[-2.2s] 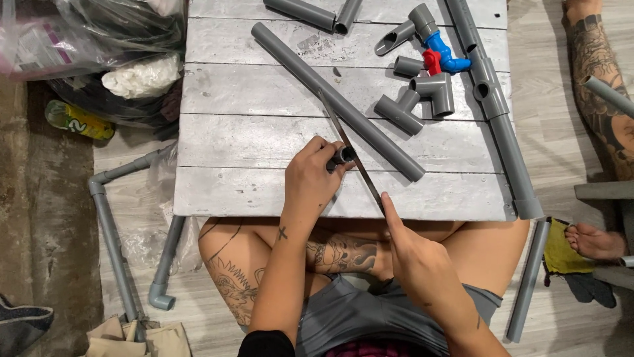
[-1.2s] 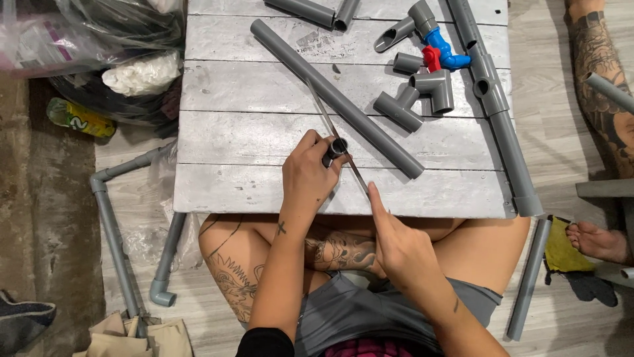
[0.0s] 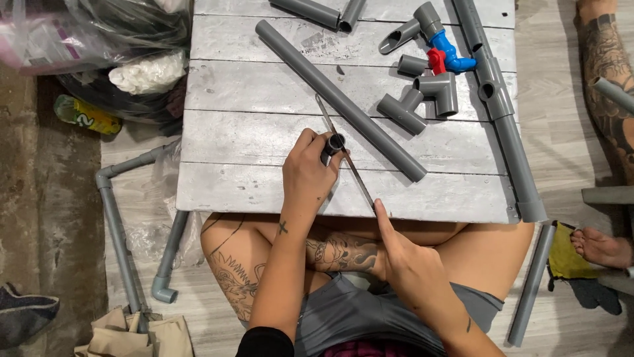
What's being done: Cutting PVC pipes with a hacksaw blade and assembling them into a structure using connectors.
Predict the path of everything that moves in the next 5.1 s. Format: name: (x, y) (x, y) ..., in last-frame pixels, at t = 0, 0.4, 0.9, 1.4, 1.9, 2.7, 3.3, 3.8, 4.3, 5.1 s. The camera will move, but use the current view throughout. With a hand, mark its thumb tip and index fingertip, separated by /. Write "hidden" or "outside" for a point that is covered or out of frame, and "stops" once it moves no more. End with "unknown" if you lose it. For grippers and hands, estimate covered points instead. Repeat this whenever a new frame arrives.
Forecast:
hacksaw blade with black handle: (352, 165) (350, 162) (354, 167) (356, 169) (351, 159) (357, 169) (354, 173) (335, 138) (349, 155) (356, 153)
short gray PVC pipe piece: (334, 145) (334, 144) (334, 142) (335, 143) (334, 143) (334, 143) (325, 138) (329, 140) (325, 136) (328, 140)
right hand: (387, 251)/(381, 201) (388, 249)/(380, 196) (395, 253)/(384, 201) (400, 255)/(386, 207) (388, 248)/(381, 198) (403, 252)/(389, 207) (402, 257)/(387, 208) (383, 212)/(355, 172) (395, 230)/(382, 188) (396, 230)/(389, 191)

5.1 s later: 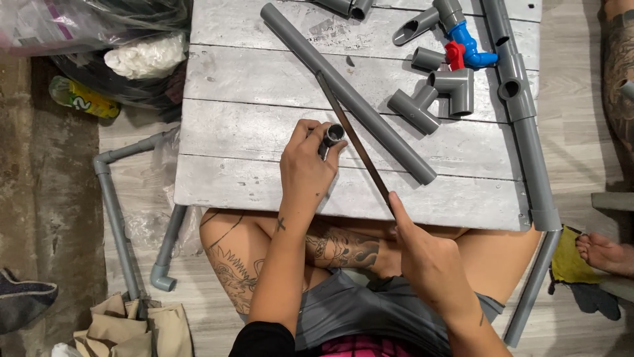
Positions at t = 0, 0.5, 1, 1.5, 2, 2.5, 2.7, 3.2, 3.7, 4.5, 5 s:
hacksaw blade with black handle: (362, 152) (356, 160) (347, 147) (349, 149) (359, 163) (360, 163) (358, 161) (363, 168) (361, 166) stops
right hand: (399, 233)/(395, 194) (400, 244)/(388, 200) (393, 240)/(375, 188) (395, 236)/(380, 186) (404, 249)/(392, 200) (402, 247)/(391, 202) (404, 247)/(390, 198) (411, 253)/(398, 206) (402, 248)/(395, 205) (398, 243)/(392, 201) (393, 246)/(388, 201)

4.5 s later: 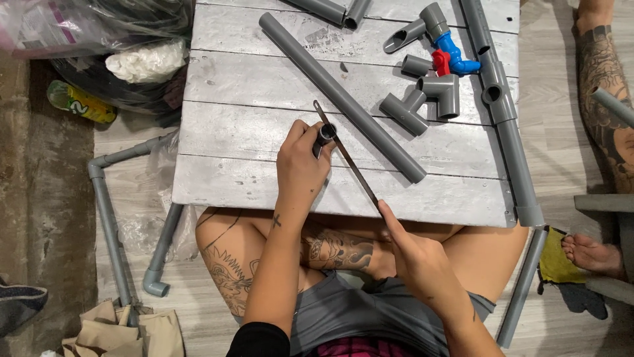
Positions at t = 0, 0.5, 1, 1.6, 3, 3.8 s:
hacksaw blade with black handle: (354, 167) (351, 167) (353, 169) (346, 155) (349, 164) (349, 163)
right hand: (391, 242)/(384, 200) (386, 245)/(381, 200) (397, 251)/(386, 204) (394, 231)/(378, 187) (381, 242)/(374, 201) (387, 242)/(378, 199)

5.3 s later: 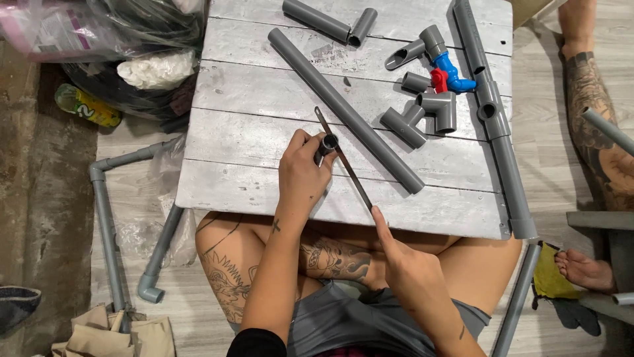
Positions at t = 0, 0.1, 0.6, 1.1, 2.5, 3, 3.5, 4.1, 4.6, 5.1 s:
hacksaw blade with black handle: (352, 173) (353, 173) (357, 175) (364, 176) (378, 165) (373, 171) (400, 161) (375, 167) (357, 171) (356, 172)
left hand: (332, 155)/(326, 137) (333, 154)/(328, 139) (336, 153)/(329, 139) (335, 154)/(334, 138) (348, 155)/(324, 113) (334, 155)/(336, 130) (338, 155)/(341, 131) (338, 155)/(334, 131) (338, 158)/(328, 135) (336, 157)/(330, 138)
right hand: (390, 254)/(378, 208) (392, 251)/(381, 208) (396, 241)/(392, 203) (403, 251)/(395, 212) (410, 244)/(396, 211) (419, 247)/(402, 219) (442, 239)/(424, 210) (408, 245)/(407, 203) (398, 246)/(391, 208) (399, 246)/(392, 209)

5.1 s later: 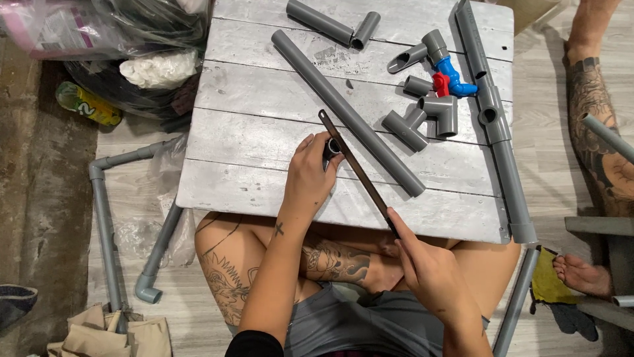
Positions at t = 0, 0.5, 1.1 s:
left hand: (339, 159)/(334, 139) (341, 157)/(335, 141) (344, 155)/(314, 117)

